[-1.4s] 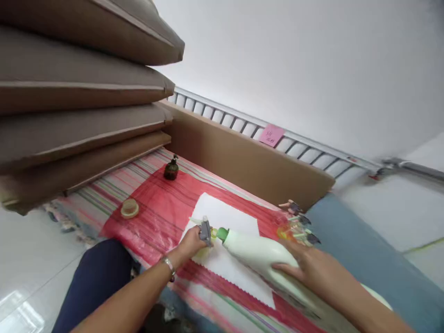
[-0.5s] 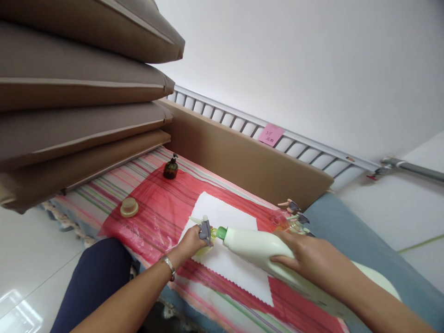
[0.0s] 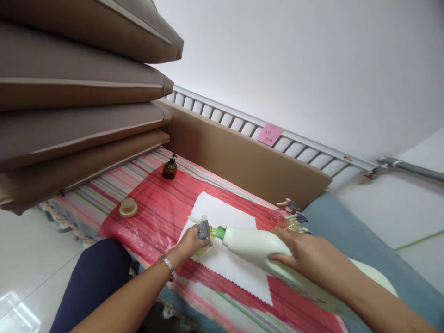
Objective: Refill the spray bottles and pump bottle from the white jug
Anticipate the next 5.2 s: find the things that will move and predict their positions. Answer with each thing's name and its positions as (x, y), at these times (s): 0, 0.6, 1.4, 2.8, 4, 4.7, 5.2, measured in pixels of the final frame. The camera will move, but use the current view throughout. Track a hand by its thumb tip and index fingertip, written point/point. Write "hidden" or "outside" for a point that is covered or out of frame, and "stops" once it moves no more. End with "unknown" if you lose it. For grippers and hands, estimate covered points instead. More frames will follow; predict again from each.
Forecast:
white detergent jug: (297, 273) (297, 272) (296, 271) (259, 253) (240, 214) stops
yellow spray bottle: (203, 245) (202, 246) (202, 245) hidden (216, 243) stops
grey trigger spray head: (203, 230) (203, 231) (203, 230) hidden (198, 199) (228, 192) (215, 218)
right hand: (275, 253)/(276, 246) (274, 251)/(274, 244) (273, 249)/(274, 243) (268, 237)/(271, 241) (259, 243)/(260, 237) (261, 275)/(256, 267) (244, 276)/(239, 271)

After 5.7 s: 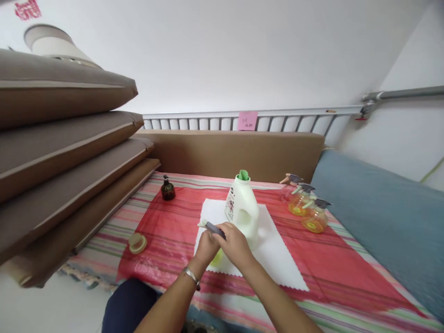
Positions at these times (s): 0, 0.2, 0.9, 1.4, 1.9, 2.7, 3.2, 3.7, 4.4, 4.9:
right hand: (216, 235)/(213, 231) (215, 232)/(213, 233) (214, 239)/(215, 237) (212, 239)/(213, 231) (214, 241)/(214, 232) (213, 240)/(214, 231) (212, 241)/(212, 230) (211, 239)/(213, 230) (217, 248)/(218, 239) (219, 236)/(200, 222)

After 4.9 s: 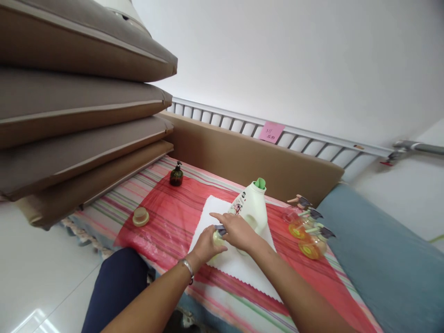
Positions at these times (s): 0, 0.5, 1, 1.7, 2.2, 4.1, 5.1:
yellow spray bottle: (216, 252) (215, 250) (214, 249) (212, 252) (210, 251) hidden (322, 259)
grey trigger spray head: (221, 229) (220, 232) (221, 228) (223, 229) (219, 226) hidden (336, 242)
right hand: (227, 233)/(210, 215) (219, 236)/(208, 214) (220, 227)/(223, 222) (223, 228)/(226, 228) (217, 226)/(222, 224) unknown

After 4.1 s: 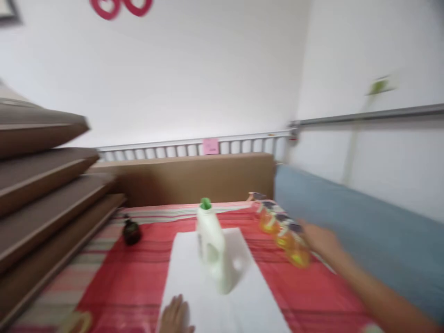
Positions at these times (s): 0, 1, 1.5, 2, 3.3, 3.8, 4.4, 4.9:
dark green pump bottle: (132, 234) (131, 236) (131, 237) (146, 266) (184, 320) (181, 311) stops
black pump head: (127, 218) (126, 221) (126, 221) (129, 251) (178, 290) (82, 265) (167, 294) (171, 301)
left hand: (185, 322)/(186, 304) (127, 230)/(123, 228) (132, 221)/(130, 221) (141, 253)/(140, 248) (180, 300)/(180, 280) (107, 263)/(106, 259) (175, 290)/(176, 282) (178, 310)/(178, 287)

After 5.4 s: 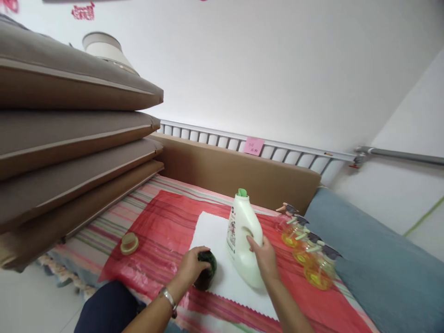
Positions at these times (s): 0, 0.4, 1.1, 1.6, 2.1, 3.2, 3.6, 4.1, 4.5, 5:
white detergent jug: (245, 240) (280, 294) (288, 294) (286, 287) (284, 284) (286, 280) (285, 279) (285, 277) stops
right hand: (249, 236)/(252, 240) (283, 268)/(283, 270) (269, 277)/(267, 266) (265, 268)/(267, 258) (263, 263)/(267, 257) (260, 261)/(267, 257) (259, 259)/(265, 255) (257, 258)/(263, 252) stops

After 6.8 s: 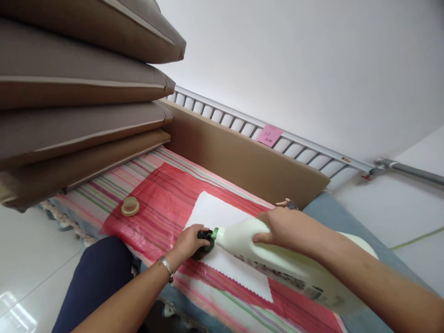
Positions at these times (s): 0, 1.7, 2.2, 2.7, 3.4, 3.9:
white detergent jug: (288, 258) (249, 199) (247, 204) stops
dark green pump bottle: (204, 244) hidden (212, 243) (220, 247) (220, 247) (209, 244)
black pump head: (203, 234) hidden (199, 227) (232, 195) (219, 223) (217, 226)
right hand: (256, 236)/(265, 232) (248, 209)/(249, 211) (262, 259)/(258, 253) (265, 291)/(258, 285) (242, 291)/(235, 290) (211, 233)/(211, 223)

